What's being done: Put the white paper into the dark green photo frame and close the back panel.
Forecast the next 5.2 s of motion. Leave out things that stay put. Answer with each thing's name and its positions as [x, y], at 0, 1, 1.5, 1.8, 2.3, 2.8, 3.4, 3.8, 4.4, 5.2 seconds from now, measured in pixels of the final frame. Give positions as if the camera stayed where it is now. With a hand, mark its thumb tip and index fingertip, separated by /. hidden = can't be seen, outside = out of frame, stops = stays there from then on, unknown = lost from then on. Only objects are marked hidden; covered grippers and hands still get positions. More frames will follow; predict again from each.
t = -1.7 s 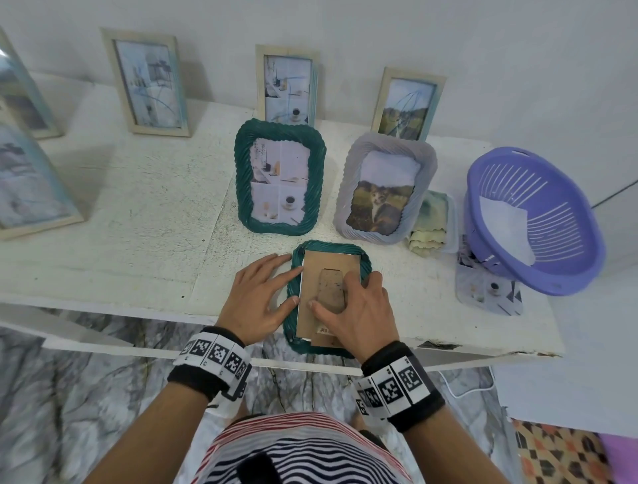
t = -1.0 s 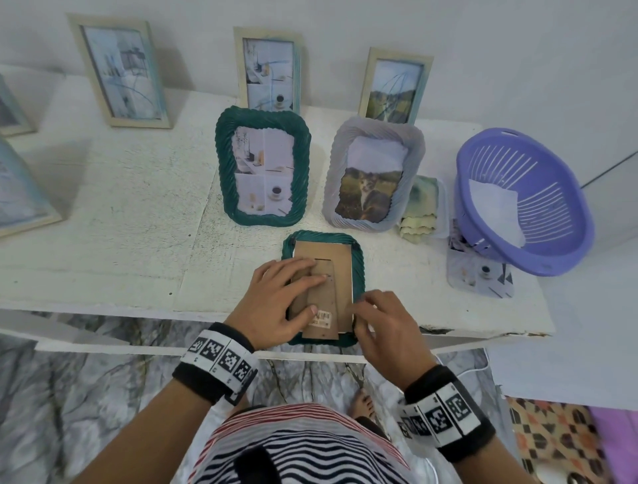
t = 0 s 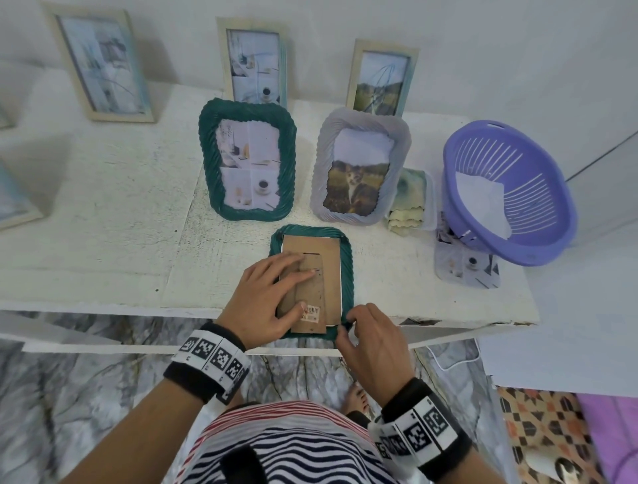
left hand: [304, 302]/[312, 273] [304, 302]/[311, 273] [304, 302]/[312, 273] [303, 301]/[311, 273] [305, 302]/[311, 273] [304, 302]/[311, 273] [304, 302]/[312, 273] [276, 288]/[287, 270] [275, 328]/[277, 324] [302, 287]/[306, 261]
right hand: [341, 328]/[349, 328] [342, 321]/[352, 323] [340, 318]/[350, 319] [341, 318]/[350, 318] [342, 319]/[353, 318] [342, 322]/[346, 321] [340, 324]/[346, 327] [313, 334]/[318, 314] [309, 339]/[317, 309] [329, 278]/[338, 257]

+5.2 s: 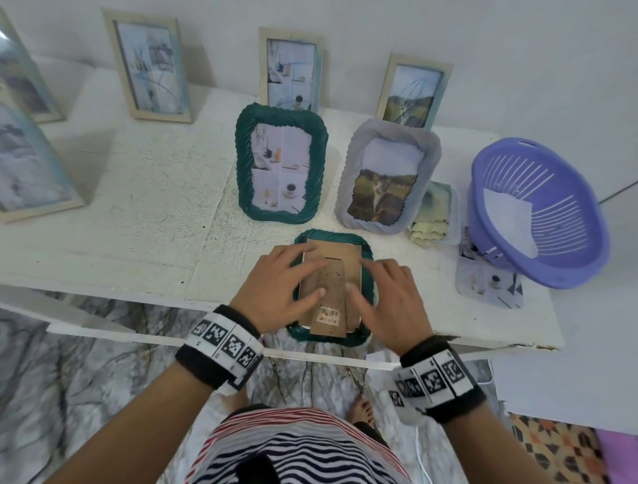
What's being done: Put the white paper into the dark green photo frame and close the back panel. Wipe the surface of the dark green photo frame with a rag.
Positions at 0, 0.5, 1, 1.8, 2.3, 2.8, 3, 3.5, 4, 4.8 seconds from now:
dark green photo frame: [331, 287] [332, 287] [332, 288] [329, 288] [332, 286] [359, 277] [343, 279] [336, 286] stops
pale green rag: [432, 214] [432, 214] [432, 214] [432, 214] [432, 214] [432, 214] [432, 214] [432, 214] [430, 205] [356, 254]
left hand: [322, 291]/[327, 265] [334, 292]/[334, 267] [331, 289]/[334, 261] [311, 251]/[308, 240] [296, 231]/[296, 226] [330, 231]/[343, 223] [314, 260]/[318, 245] [318, 328]/[309, 251] [316, 349]/[306, 256] [317, 346]/[306, 256]
right hand: [350, 284]/[359, 264] [371, 267]/[364, 249] [355, 272]/[357, 247] [333, 287]/[340, 266] [326, 278]/[341, 268] [374, 249]/[365, 255] [376, 263]/[370, 253] [389, 258]/[395, 256] [436, 210]/[441, 201] [362, 270]/[361, 244]

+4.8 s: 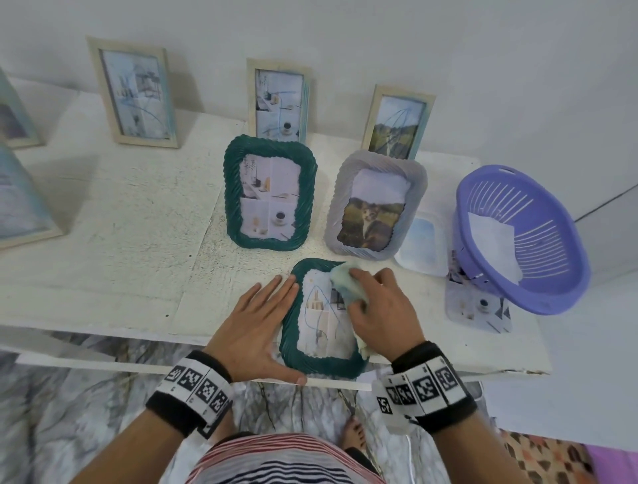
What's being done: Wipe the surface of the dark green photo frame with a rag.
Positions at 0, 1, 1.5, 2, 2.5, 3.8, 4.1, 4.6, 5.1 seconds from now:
pale green rag: [347, 282] [322, 300] [316, 295] [330, 315] [336, 336] [364, 330] [425, 265] [424, 246] [424, 246]
right hand: [353, 299]/[351, 272] [333, 302]/[320, 295] [331, 302]/[317, 294] [341, 324]/[327, 315] [352, 340]/[336, 334] [359, 321]/[351, 316] [438, 254]/[437, 236] [405, 268]/[409, 262] [371, 311]/[368, 303]

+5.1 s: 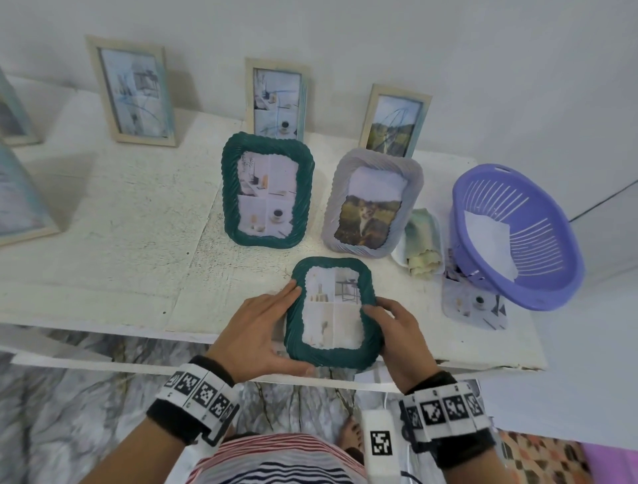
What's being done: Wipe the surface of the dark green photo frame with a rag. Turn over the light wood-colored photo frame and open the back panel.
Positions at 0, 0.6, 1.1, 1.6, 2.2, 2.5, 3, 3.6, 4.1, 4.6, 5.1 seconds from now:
dark green photo frame: [332, 311] [315, 288] [310, 290] [218, 258] [135, 176] [142, 178] [140, 172] stops
light wood photo frame: [16, 196] [16, 196] [16, 196] [16, 196] [16, 196] [16, 196] [16, 196] [19, 193] [113, 217] [288, 270] [322, 279]
interior collage photo with white back: [13, 199] [13, 199] [13, 199] [13, 199] [13, 199] [13, 199] [13, 199] [17, 193] [110, 217] [288, 267] hidden
left hand: [315, 374]/[301, 283] [332, 282]/[310, 245] [331, 292]/[301, 236] [91, 195]/[180, 211] [64, 107]/[118, 141] [74, 113]/[133, 158] [61, 192]/[78, 185] outside outside [285, 260]/[269, 207] [311, 254]/[313, 250]
right hand: [368, 307]/[365, 299] [335, 311]/[326, 283] [346, 296]/[339, 266] [266, 205]/[238, 197] [179, 144]/[174, 147] [180, 151]/[182, 145] [135, 167]/[143, 137] outside/[0, 161] [104, 174]/[102, 177] [319, 252]/[312, 242] [351, 285]/[334, 281]

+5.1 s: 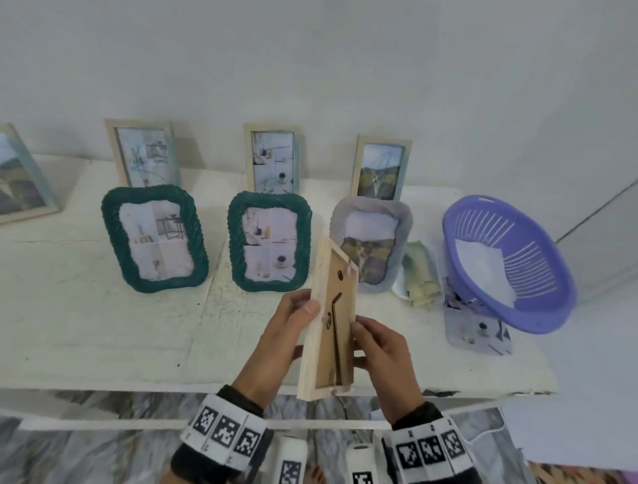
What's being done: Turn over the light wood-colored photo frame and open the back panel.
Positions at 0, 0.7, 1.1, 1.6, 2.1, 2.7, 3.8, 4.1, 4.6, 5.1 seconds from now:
light wood photo frame: [328, 318] [328, 352] stops
brown back panel with hangers and stand: [337, 319] [331, 353] [330, 355] [331, 353] [332, 354] [332, 359] [330, 359] [330, 358] [328, 357] [393, 343]
left hand: [316, 300]/[317, 294] [290, 343]/[295, 335] [304, 348]/[293, 334] [306, 352]/[295, 335] [309, 342]/[294, 344] [305, 343]/[295, 334] [305, 344]/[295, 334] [304, 344]/[294, 333] [299, 343]/[293, 335] [297, 344]/[293, 337]
right hand: [356, 324]/[339, 321] [360, 352]/[350, 345] [351, 353]/[356, 353] [363, 352]/[364, 323] [361, 346]/[363, 328] [338, 309]/[346, 303] [318, 421]/[340, 411] [320, 414]/[325, 411] [332, 378]/[354, 363] [399, 363]/[417, 350]

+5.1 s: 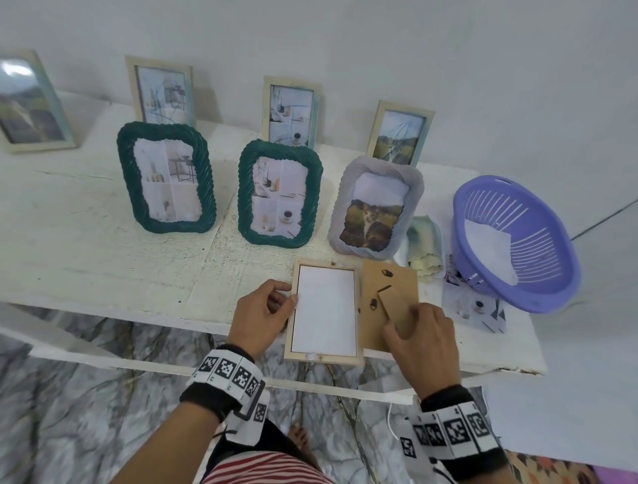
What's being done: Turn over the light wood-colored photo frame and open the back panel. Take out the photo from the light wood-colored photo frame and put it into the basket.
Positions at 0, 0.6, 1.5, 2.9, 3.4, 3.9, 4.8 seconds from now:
interior collage photo with white back: [325, 311] [325, 311] [320, 310] [333, 283] [374, 287] [454, 300] [473, 309]
purple plastic basket: [515, 244] [515, 244] [515, 244] [515, 244] [515, 244] [533, 239] [535, 249]
left hand: [294, 296]/[291, 289] [294, 296]/[291, 289] [295, 297]/[291, 290] [322, 278]/[325, 271] [359, 274]/[370, 276] [444, 289]/[437, 279] [454, 265]/[453, 278]
right hand: [391, 325]/[410, 315] [386, 330]/[406, 321] [297, 345]/[326, 272] [339, 300]/[362, 261] [438, 290]/[445, 267] [530, 295]/[528, 282] [534, 306]/[516, 293]

